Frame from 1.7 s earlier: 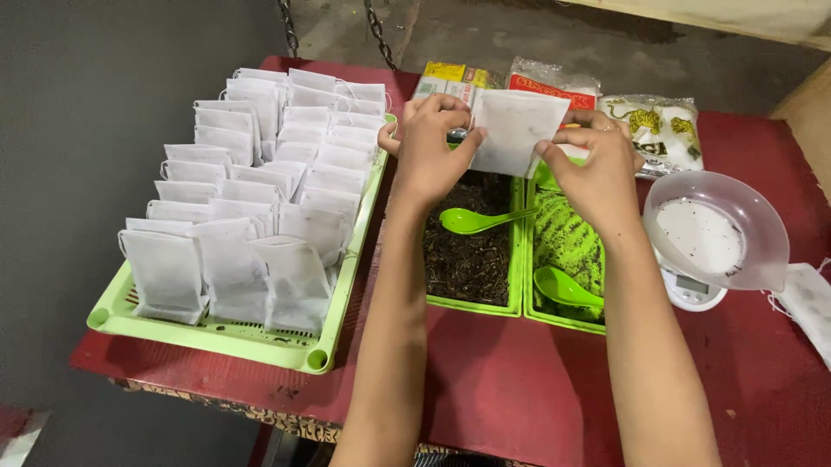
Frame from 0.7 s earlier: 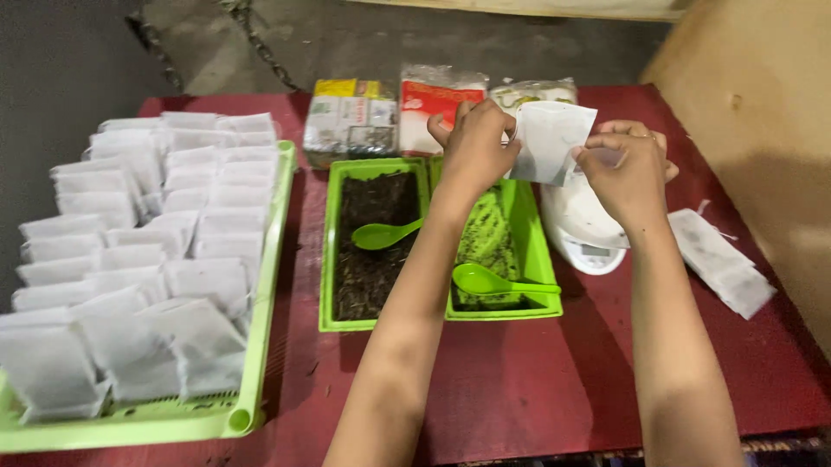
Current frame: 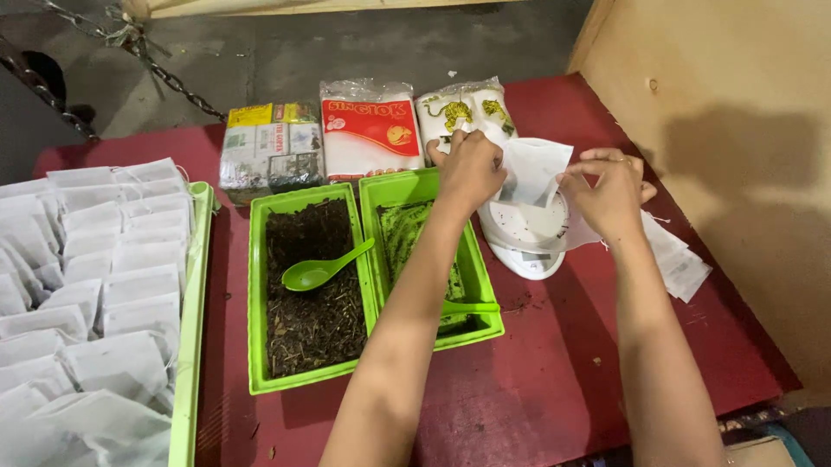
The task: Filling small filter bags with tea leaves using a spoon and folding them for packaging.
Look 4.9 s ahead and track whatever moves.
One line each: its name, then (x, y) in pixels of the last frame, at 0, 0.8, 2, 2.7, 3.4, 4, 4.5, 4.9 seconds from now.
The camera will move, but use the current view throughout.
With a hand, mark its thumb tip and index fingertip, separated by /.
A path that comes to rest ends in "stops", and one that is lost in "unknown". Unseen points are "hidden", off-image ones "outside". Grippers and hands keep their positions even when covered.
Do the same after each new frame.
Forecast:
white filter bag: (532, 171) (530, 170) (530, 170) (533, 164) (395, 155) (8, 314) outside outside
left hand: (497, 172)/(497, 175) (475, 148)/(480, 157) (503, 150)/(497, 144) (509, 162)/(508, 146) (361, 151)/(359, 136) outside outside outside
right hand: (563, 179)/(563, 175) (611, 158)/(606, 157) (574, 172)/(574, 167) (554, 176)/(558, 168) (423, 165)/(435, 162) (99, 299)/(102, 291) outside outside

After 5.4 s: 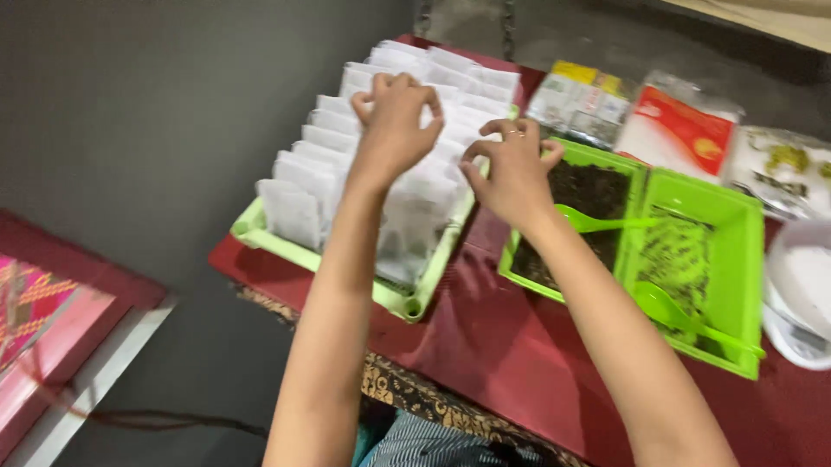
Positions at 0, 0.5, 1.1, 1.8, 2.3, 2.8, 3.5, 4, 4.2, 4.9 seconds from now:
white filter bag: outside outside outside outside outside (686, 146) (681, 190) (703, 188) (691, 185) (695, 190)
left hand: (434, 120)/(441, 121) (772, 201)/(774, 208) outside outside outside (677, 133)/(660, 149) (667, 183)/(668, 178) (684, 197)/(686, 151) (689, 206)/(664, 153) (686, 190)/(678, 164)
right hand: (462, 166)/(464, 168) (796, 219)/(786, 215) outside outside outside (699, 178)/(703, 173) (734, 188)/(726, 175) (708, 189)/(719, 191) (697, 184)/(706, 186) (704, 180)/(705, 183)

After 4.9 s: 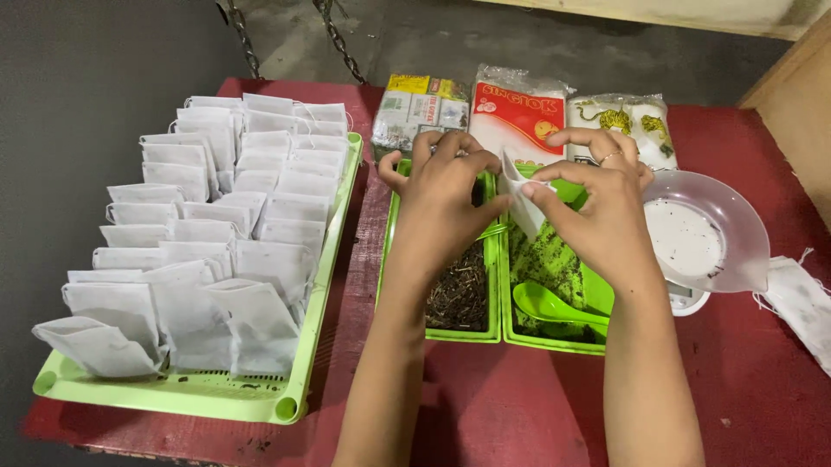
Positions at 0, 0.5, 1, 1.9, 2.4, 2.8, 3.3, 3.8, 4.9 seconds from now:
white filter bag: (523, 197) (511, 209) (509, 200) (503, 192) (511, 181) (520, 182) (519, 175) (521, 179) (476, 202)
left hand: (514, 201)/(500, 175) (507, 192)/(498, 196) (512, 184)/(504, 177) (486, 184)/(474, 161) (496, 183)/(485, 173) (494, 185)/(490, 184) (482, 181)/(472, 184) (524, 256)/(511, 144) (485, 228)/(486, 203)
right hand: (525, 188)/(528, 189) (515, 191)/(527, 196) (524, 194)/(519, 170) (534, 174)/(532, 171) (522, 186)/(522, 172) (538, 207)/(528, 156) (539, 189)/(539, 174) (546, 198)/(540, 190) (501, 197)/(497, 183)

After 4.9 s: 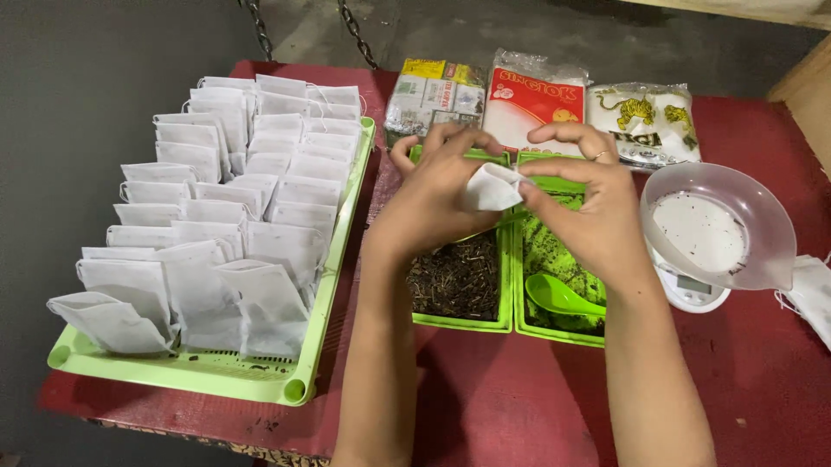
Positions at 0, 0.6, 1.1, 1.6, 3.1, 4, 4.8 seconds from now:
white filter bag: (493, 188) (423, 178) (417, 167) (420, 167) (441, 180) (442, 185) (427, 212)
green plastic spoon: hidden (457, 222) (467, 238) (458, 277) (469, 206) (464, 232) (506, 206)
left hand: (502, 215)/(503, 189) (417, 204)/(414, 180) (407, 188)/(405, 172) (420, 188)/(414, 171) (424, 200)/(430, 184) (426, 211)/(430, 190) (394, 233)/(401, 228)
right hand: (520, 183)/(517, 169) (517, 216)/(524, 214) (498, 210)/(505, 202) (468, 258)/(473, 251) (492, 211)/(491, 200) (488, 233)/(490, 230) (557, 182)/(558, 197)

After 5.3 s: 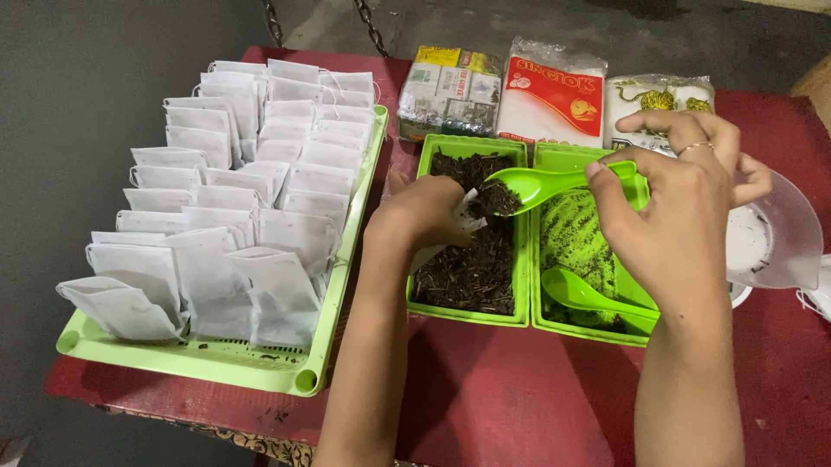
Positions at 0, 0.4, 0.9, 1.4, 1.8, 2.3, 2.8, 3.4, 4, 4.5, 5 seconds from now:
white filter bag: (461, 218) (454, 201) (472, 174) (485, 184) (483, 174) (477, 154) (525, 162) (531, 145) (555, 113) (528, 113) (527, 136)
green plastic spoon: (535, 185) (533, 187) (543, 169) (537, 163) (545, 130) (499, 234) stops
left hand: (462, 236)/(451, 228) (450, 232)/(440, 205) (431, 172)/(461, 128) (482, 208)/(465, 163) (497, 215)/(462, 164) (485, 161)/(456, 141) (524, 160)/(499, 141) (514, 195)/(509, 171) (504, 174)/(494, 156) (503, 185)/(514, 166) (507, 186)/(512, 161)
right hand: (594, 169)/(593, 170) (595, 166)/(594, 167) (606, 154)/(606, 161) (586, 149)/(585, 159) (603, 135)/(602, 135) (534, 204)/(546, 203) (528, 191)/(534, 175) (575, 146)/(570, 147) (564, 165)/(575, 166) (577, 146)/(587, 144) (535, 181)/(536, 162)

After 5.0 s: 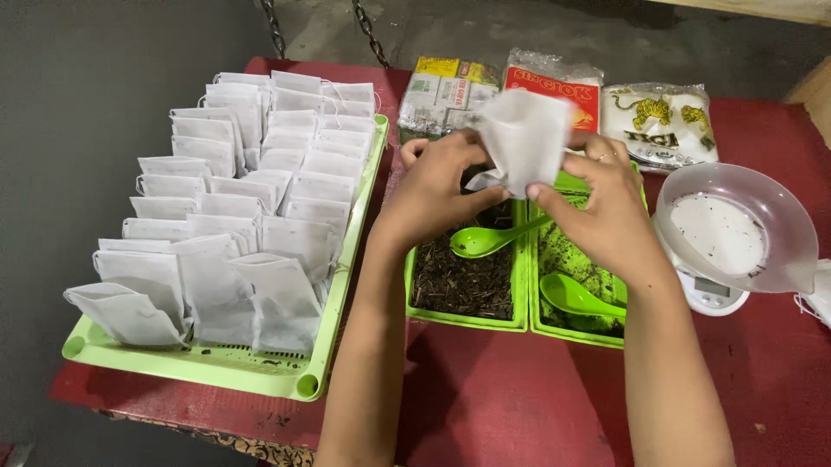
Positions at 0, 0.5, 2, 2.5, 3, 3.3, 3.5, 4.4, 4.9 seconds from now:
white filter bag: (523, 143) (541, 160) (536, 183) (534, 189) (537, 182) (541, 183) (547, 170) (532, 170) (528, 163)
left hand: (504, 192)/(509, 167) (518, 176)/(516, 164) (518, 202)/(517, 187) (516, 206)/(508, 194) (520, 214)/(522, 157) (514, 194)/(514, 171) (519, 175)/(522, 180) (515, 182)/(509, 179) (517, 182)/(513, 181)
right hand: (531, 187)/(533, 169) (541, 183)/(539, 186) (546, 167)/(542, 162) (553, 170)/(545, 159) (553, 164)/(554, 163) (553, 165)/(551, 157) (544, 179)/(547, 165) (520, 200)/(528, 179) (527, 188)/(533, 166)

